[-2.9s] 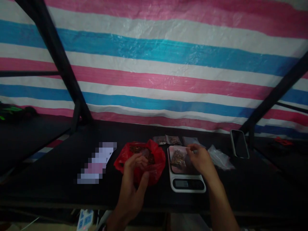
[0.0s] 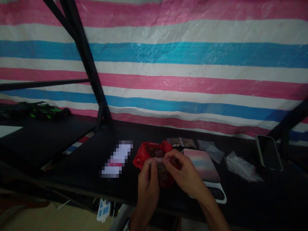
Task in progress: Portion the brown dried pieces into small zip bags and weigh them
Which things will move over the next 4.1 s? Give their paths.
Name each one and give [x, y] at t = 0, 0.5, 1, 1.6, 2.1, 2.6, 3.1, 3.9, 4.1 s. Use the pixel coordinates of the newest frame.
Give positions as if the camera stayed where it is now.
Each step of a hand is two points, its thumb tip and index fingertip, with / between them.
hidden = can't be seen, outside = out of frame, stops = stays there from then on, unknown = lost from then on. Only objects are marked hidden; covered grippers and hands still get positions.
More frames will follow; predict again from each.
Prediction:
small clear zip bag of brown pieces: [160, 169] [160, 166] [158, 165] [194, 136] [191, 142] stops
small clear zip bag: [206, 146] [206, 146] [206, 146] [204, 145] [203, 144] [213, 144] [165, 157] [170, 174] [169, 178]
left hand: [157, 160]/[162, 163] [157, 157]/[160, 159] [157, 157]/[157, 157] [142, 161]/[142, 151] [122, 164]/[121, 158] [125, 167]/[125, 164] [167, 165]/[168, 165] [170, 176]/[168, 156] [171, 181]/[168, 164]
right hand: [164, 159]/[164, 163] [163, 157]/[162, 161] [160, 157]/[160, 160] [196, 130]/[195, 131] [206, 140]/[202, 139] [214, 145]/[212, 142] [174, 162]/[168, 160] [172, 172]/[165, 177] [172, 176]/[164, 184]

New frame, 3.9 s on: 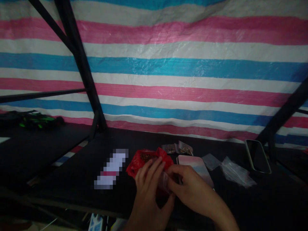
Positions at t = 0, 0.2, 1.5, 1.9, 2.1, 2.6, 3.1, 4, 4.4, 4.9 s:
small clear zip bag: [165, 182] [163, 186] [135, 172] [130, 173] [131, 170] [144, 173] [143, 172] [130, 171] [129, 170] [132, 172]
small clear plastic scoop cup: [153, 161] [153, 161] [153, 157] [151, 159] [153, 159] [150, 160] [146, 159] [150, 156] [148, 158] [145, 158]
left hand: [165, 185]/[162, 164] [166, 189]/[163, 172] [141, 164]/[143, 166] [133, 162]/[137, 163] [137, 165]/[136, 162] [150, 171]/[145, 159] [148, 168]/[142, 159] [140, 167]/[136, 166] [139, 164]/[135, 165] [141, 167]/[137, 164]
right hand: [166, 180]/[160, 186] [165, 184]/[158, 193] [150, 159]/[148, 155] [147, 160]/[145, 159] [148, 158]/[148, 158] [150, 165]/[148, 159] [151, 163]/[148, 154] [149, 158]/[146, 154] [143, 161]/[140, 159] [146, 154]/[147, 156]

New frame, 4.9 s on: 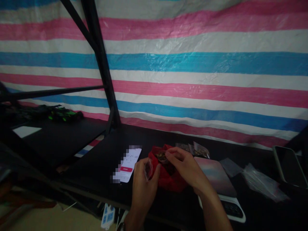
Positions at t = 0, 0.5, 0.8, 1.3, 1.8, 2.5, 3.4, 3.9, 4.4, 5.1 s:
small clear zip bag: [149, 170] [147, 172] [148, 173] [151, 171] [175, 194] [158, 186] [154, 185] [156, 187] [154, 178] [157, 178]
small clear plastic scoop cup: [163, 157] [156, 164] [153, 167] [154, 161] [179, 171] [174, 165] [174, 162] [165, 164] [169, 167] [163, 170]
left hand: [157, 165]/[152, 162] [154, 168]/[150, 162] [155, 169]/[150, 163] [156, 168]/[151, 160] [179, 183]/[176, 181] [166, 174]/[162, 175] [161, 173]/[159, 176] [153, 166]/[152, 170] [162, 166]/[158, 168] [169, 173]/[164, 169]
right hand: [164, 153]/[163, 155] [152, 167]/[151, 163] [150, 170]/[149, 166] [159, 165]/[154, 156] [180, 180]/[169, 175] [173, 171]/[168, 165] [171, 164]/[170, 161] [163, 167]/[160, 164] [171, 166]/[167, 164] [165, 176]/[159, 168]

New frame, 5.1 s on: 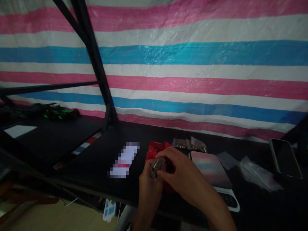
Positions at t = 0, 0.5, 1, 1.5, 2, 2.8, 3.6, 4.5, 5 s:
small clear zip bag: [154, 172] [152, 171] [137, 177] [142, 174] [140, 171] [152, 182] [151, 180] [156, 183] [150, 176]
small clear plastic scoop cup: [159, 164] [167, 156] [168, 157] [164, 154] [162, 158] [169, 155] [176, 165] [174, 169] [170, 163]
left hand: [165, 167]/[161, 163] [163, 164]/[158, 165] [149, 165]/[144, 166] [154, 164]/[149, 169] [150, 167]/[145, 167] [163, 170]/[157, 175] [159, 179]/[156, 177] [164, 182]/[161, 181] [161, 175]/[156, 173]
right hand: [161, 170]/[154, 163] [169, 160]/[165, 155] [171, 161]/[166, 154] [164, 157]/[162, 151] [165, 164]/[158, 157] [170, 158]/[166, 153] [179, 170]/[175, 165] [176, 174]/[173, 171] [167, 169]/[163, 165]

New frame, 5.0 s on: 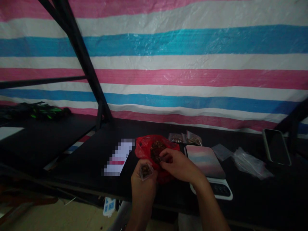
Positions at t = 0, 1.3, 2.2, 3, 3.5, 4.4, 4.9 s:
small clear zip bag: [145, 171] hidden [148, 160] [147, 161] [139, 160] [144, 160] [153, 165]
small clear plastic scoop cup: [165, 157] [154, 158] [157, 151] [160, 151] stops
right hand: [162, 164]/[158, 160] [158, 164]/[151, 158] [161, 151]/[159, 149] [157, 156]/[156, 153] [160, 197]/[156, 196] [149, 163]/[149, 164] [161, 159]/[157, 163]

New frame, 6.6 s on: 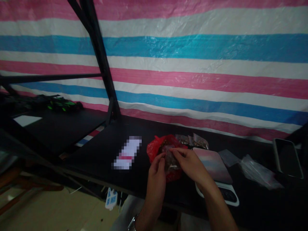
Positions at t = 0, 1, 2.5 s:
small clear zip bag: [171, 160] [171, 159] [209, 166]
right hand: [171, 149]/[165, 152] [176, 151]/[173, 152] [221, 157]/[216, 162]

